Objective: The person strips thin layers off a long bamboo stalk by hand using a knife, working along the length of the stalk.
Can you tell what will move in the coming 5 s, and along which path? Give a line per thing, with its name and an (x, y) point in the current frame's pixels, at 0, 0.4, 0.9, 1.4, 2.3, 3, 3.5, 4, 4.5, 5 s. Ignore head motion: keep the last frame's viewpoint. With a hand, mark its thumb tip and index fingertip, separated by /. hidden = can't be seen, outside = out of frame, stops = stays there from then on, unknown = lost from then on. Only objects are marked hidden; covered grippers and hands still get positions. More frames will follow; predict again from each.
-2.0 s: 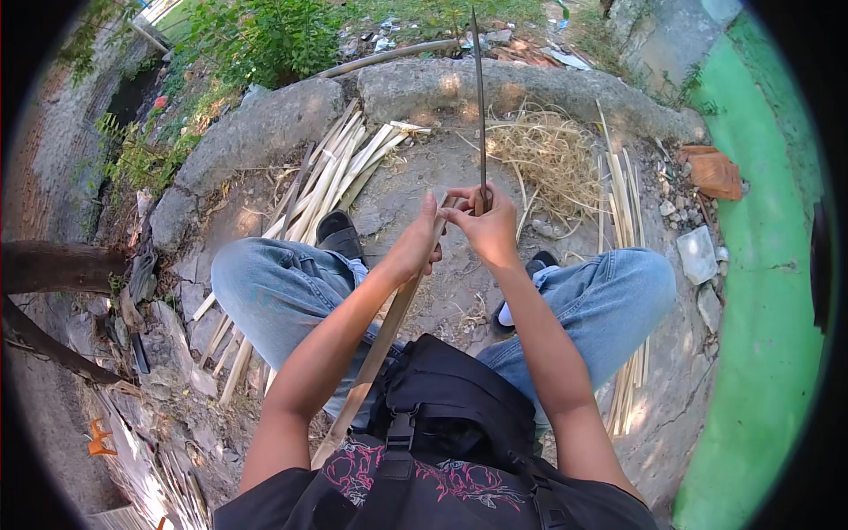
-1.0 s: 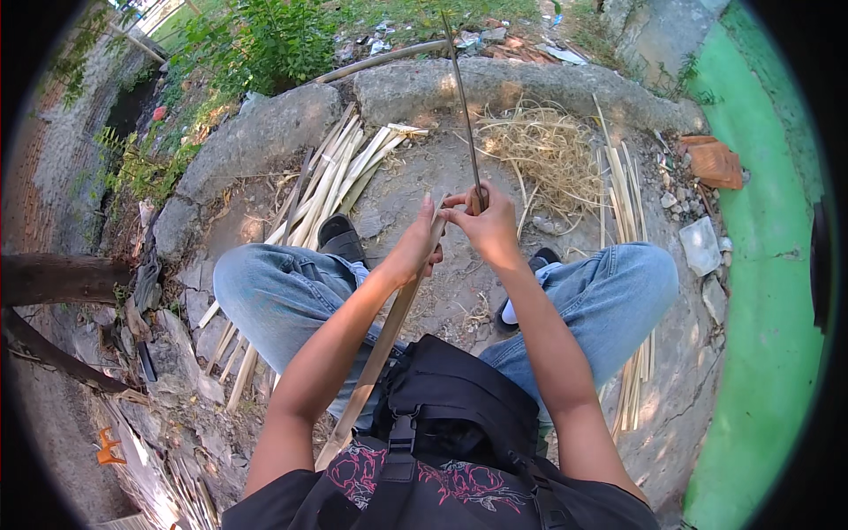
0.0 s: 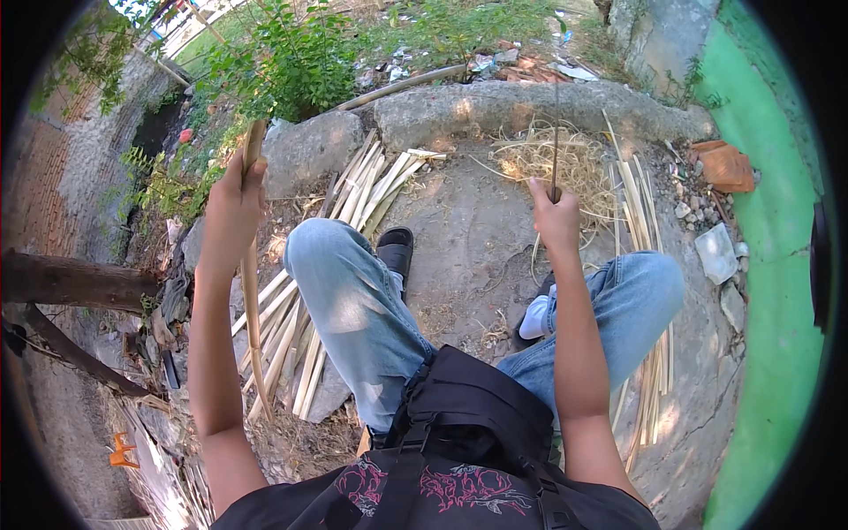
long knife: (555, 143) (553, 151) (723, 303) (624, 371) (648, 343) (671, 338) (661, 329) (662, 329) (648, 352) (623, 311)
flat bamboo strip: (249, 272) (355, 133) (406, 159) hidden hidden hidden hidden hidden hidden hidden
left hand: (263, 161)/(262, 163) (383, 100)/(368, 87) (406, 183)/(396, 171) (388, 193)/(381, 189) (383, 194)/(373, 195) (388, 194)/(378, 194) (388, 194)/(378, 194) (395, 197)/(383, 196) (409, 191)/(399, 187) (405, 192)/(396, 186)
right hand: (533, 177)/(543, 206) (548, 194)/(563, 220) (702, 314)/(697, 330) (594, 392)/(602, 398) (628, 365)/(636, 369) (644, 364)/(650, 369) (640, 357)/(647, 360) (637, 361)/(643, 362) (617, 375)/(624, 377) (598, 355)/(610, 355)

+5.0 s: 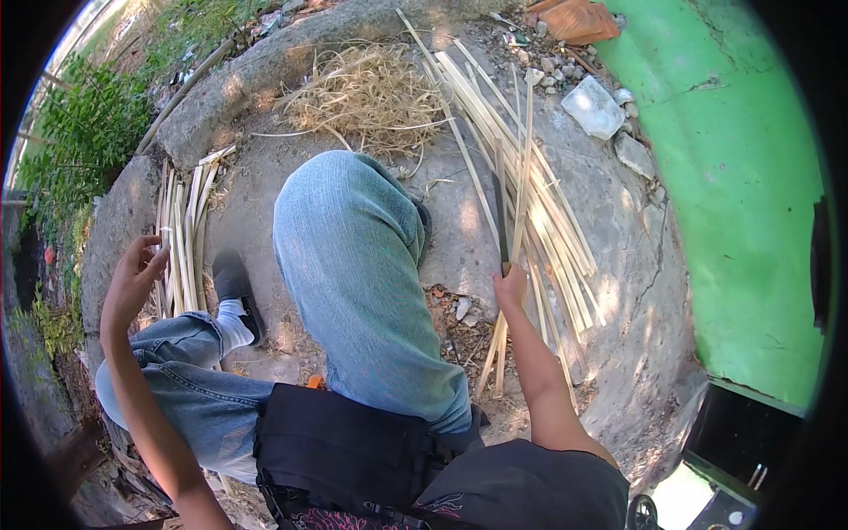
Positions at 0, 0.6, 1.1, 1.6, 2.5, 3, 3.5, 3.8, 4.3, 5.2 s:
long knife: (502, 212) (527, 221) (584, 150) (168, 4) (216, 192) (223, 189) (226, 194) (213, 215) (192, 213) (200, 195)
long bamboo strip with green skin: (521, 225) (522, 215) (535, 195) (159, 139) (83, 291) (82, 293) (83, 296) (78, 316) (71, 330) (72, 298)
left hand: (163, 247)/(160, 240) (160, 252)/(154, 246) (141, 242)/(137, 231) (34, 287)/(36, 214) (31, 275)/(38, 243) (29, 265)/(37, 242) (20, 293)/(26, 256) (20, 288)/(29, 268) unknown
right hand: (494, 270)/(508, 264) (510, 266)/(521, 260) (539, 245)/(557, 242) (254, 109)/(268, 84) (236, 203)/(259, 161) (247, 197)/(266, 168) (247, 197)/(269, 171) (238, 211)/(256, 190) (217, 204)/(239, 190) (220, 203)/(249, 175)

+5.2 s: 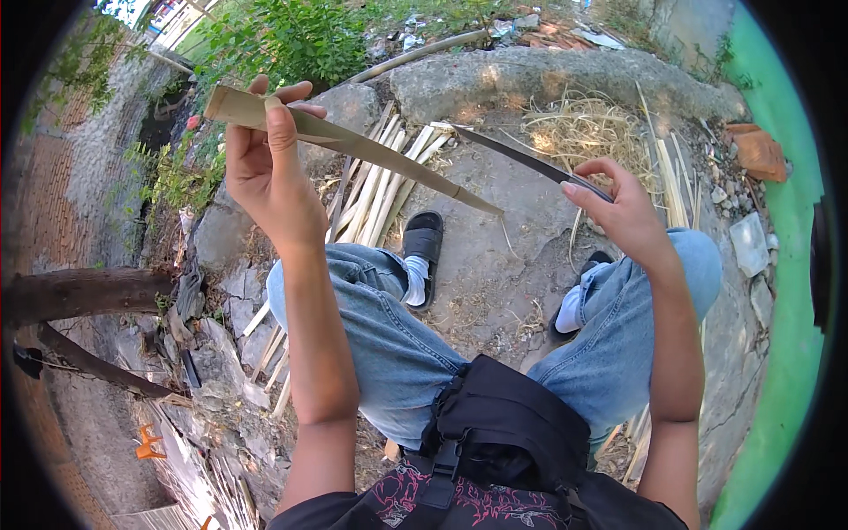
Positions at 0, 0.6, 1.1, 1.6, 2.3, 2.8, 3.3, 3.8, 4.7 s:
long knife: (537, 164) (559, 96) (536, 101) (615, 74) (623, 88) (616, 67) (502, 97) (501, 161) (518, 157)
long bamboo strip with green skin: (378, 154) (427, 115) (482, 139) (569, 156) (566, 149) (564, 113) (438, 132) (334, 210) (360, 216)
left hand: (278, 103)/(269, 78) (316, 6)/outside (353, 85)/(347, 63) (425, 186)/(428, 173) (354, 140)/(337, 136) (472, 194)/(463, 169) (284, 116)/(303, 59) (129, 224)/(200, 205) (161, 189)/(244, 206)
right hand: (570, 186)/(581, 178) (560, 178)/(569, 138) (548, 174)/(555, 165) (622, 151)/(626, 148) (630, 161)/(637, 161) (613, 149)/(626, 149) (505, 158)/(515, 147) (505, 174)/(522, 154) (548, 174)/(553, 174)

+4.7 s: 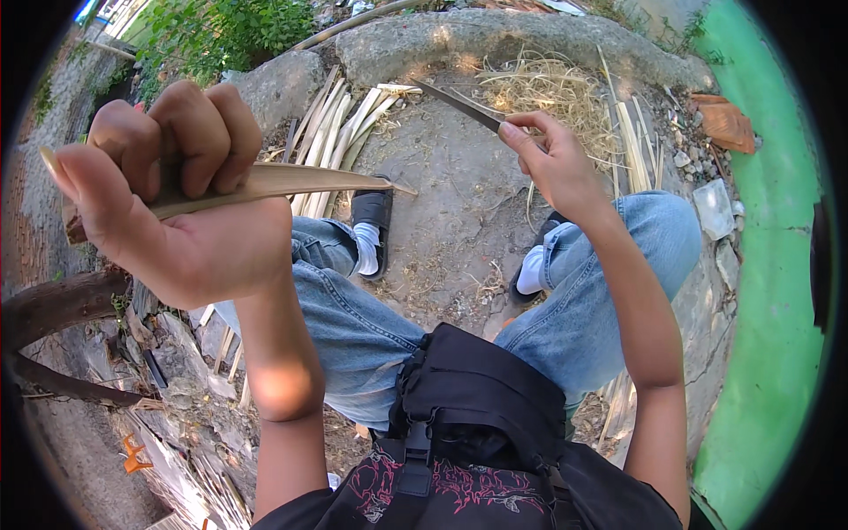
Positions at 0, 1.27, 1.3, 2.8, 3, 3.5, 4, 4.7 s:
long knife: (474, 113) (391, 211) (379, 200) (391, 209) (355, 206) (308, 201) (338, 191) (354, 188)
long bamboo strip with green skin: (285, 179) (309, 187) (309, 185) (306, 184) (296, 181) (284, 183) (305, 183) (289, 178)
left hand: (56, 180)/(152, 184) (57, 203)/(137, 198) (56, 198)/(136, 198) (59, 173)/(116, 215) (66, 171)/(119, 205) (54, 188)/(118, 214) (69, 155)/(119, 210) (51, 148)/(126, 191)
right hand: (508, 129)/(513, 131) (428, 256)/(441, 295) (426, 257)/(438, 297) (419, 248)/(433, 284) (414, 245)/(424, 285) (394, 258)/(407, 298) (409, 246)/(420, 287) (411, 238)/(421, 284)

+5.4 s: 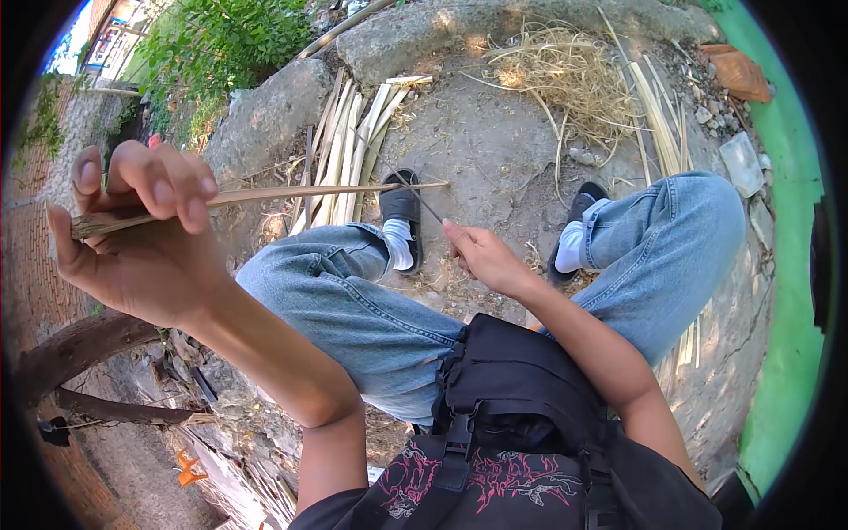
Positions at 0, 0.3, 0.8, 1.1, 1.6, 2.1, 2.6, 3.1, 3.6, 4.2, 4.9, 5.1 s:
long knife: (411, 189) (377, 181) (423, 200) (431, 197) (373, 185) (402, 171) (431, 191) (377, 178) (412, 180) (414, 186) (441, 197) (385, 177)
long bamboo strip with green skin: (272, 193) (277, 188) (305, 189) (302, 188) (300, 191) (314, 177) (321, 177) (311, 186) (336, 205) (341, 194) (348, 197) (340, 191)
left hand: (52, 202)/(110, 200) (43, 227)/(113, 232) (61, 192)/(113, 241) (69, 196)/(116, 237) (77, 206)/(120, 257) (87, 194)/(119, 250) (88, 184)/(119, 240) (85, 199)/(121, 252) (109, 194)/(135, 252) (108, 195)/(129, 249) (111, 185)/(131, 247) (97, 201)/(123, 259)
right hand: (447, 222)/(460, 253) (445, 213)/(465, 266) (451, 222)/(469, 265) (459, 221)/(475, 262) (444, 238)/(458, 272) (440, 215)/(446, 256) (449, 216)/(462, 253) (438, 228)/(452, 262) (455, 220)/(471, 259) (459, 231)/(477, 262) (472, 222)/(491, 258) (453, 220)/(475, 264)

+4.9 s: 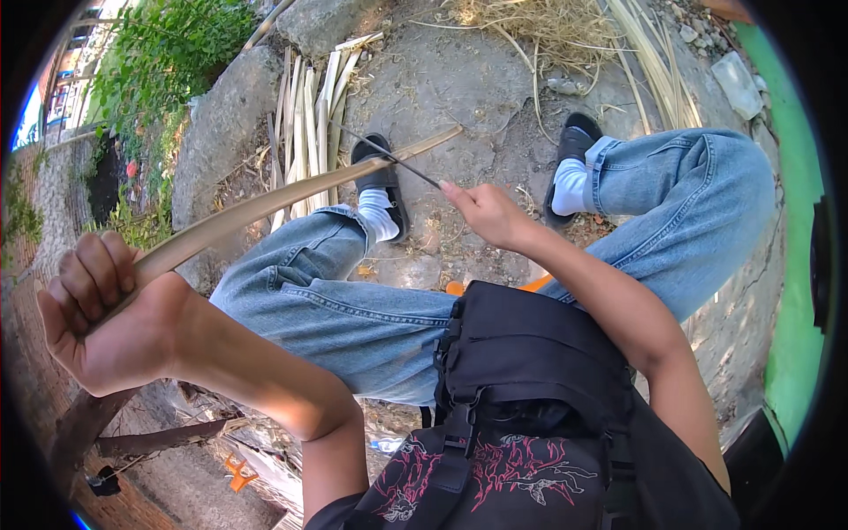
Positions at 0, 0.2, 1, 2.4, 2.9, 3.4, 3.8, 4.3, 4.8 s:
long knife: (400, 162) (326, 157) (396, 164) (433, 154) (388, 148) (444, 148) (425, 154) (476, 149) (473, 186)
long bamboo strip with green skin: (272, 201) (263, 197) (267, 210) (267, 192) (275, 188) (266, 197) (236, 211) (201, 232) (221, 218)
left hand: (45, 290)/(82, 331) (40, 311)/(81, 344) (33, 339)/(78, 360) (59, 277)/(89, 321) (56, 275)/(85, 323) (66, 279)/(93, 323) (66, 282)/(95, 322) (65, 287)/(102, 316) (55, 289)/(93, 319)
right hand: (439, 183)/(472, 218) (412, 188)/(451, 231) (441, 194)/(473, 228) (452, 201)/(473, 204) (460, 203)/(467, 201) (484, 198)/(490, 197) (477, 204)/(482, 201) (502, 201)/(505, 196) (495, 208)/(500, 203)

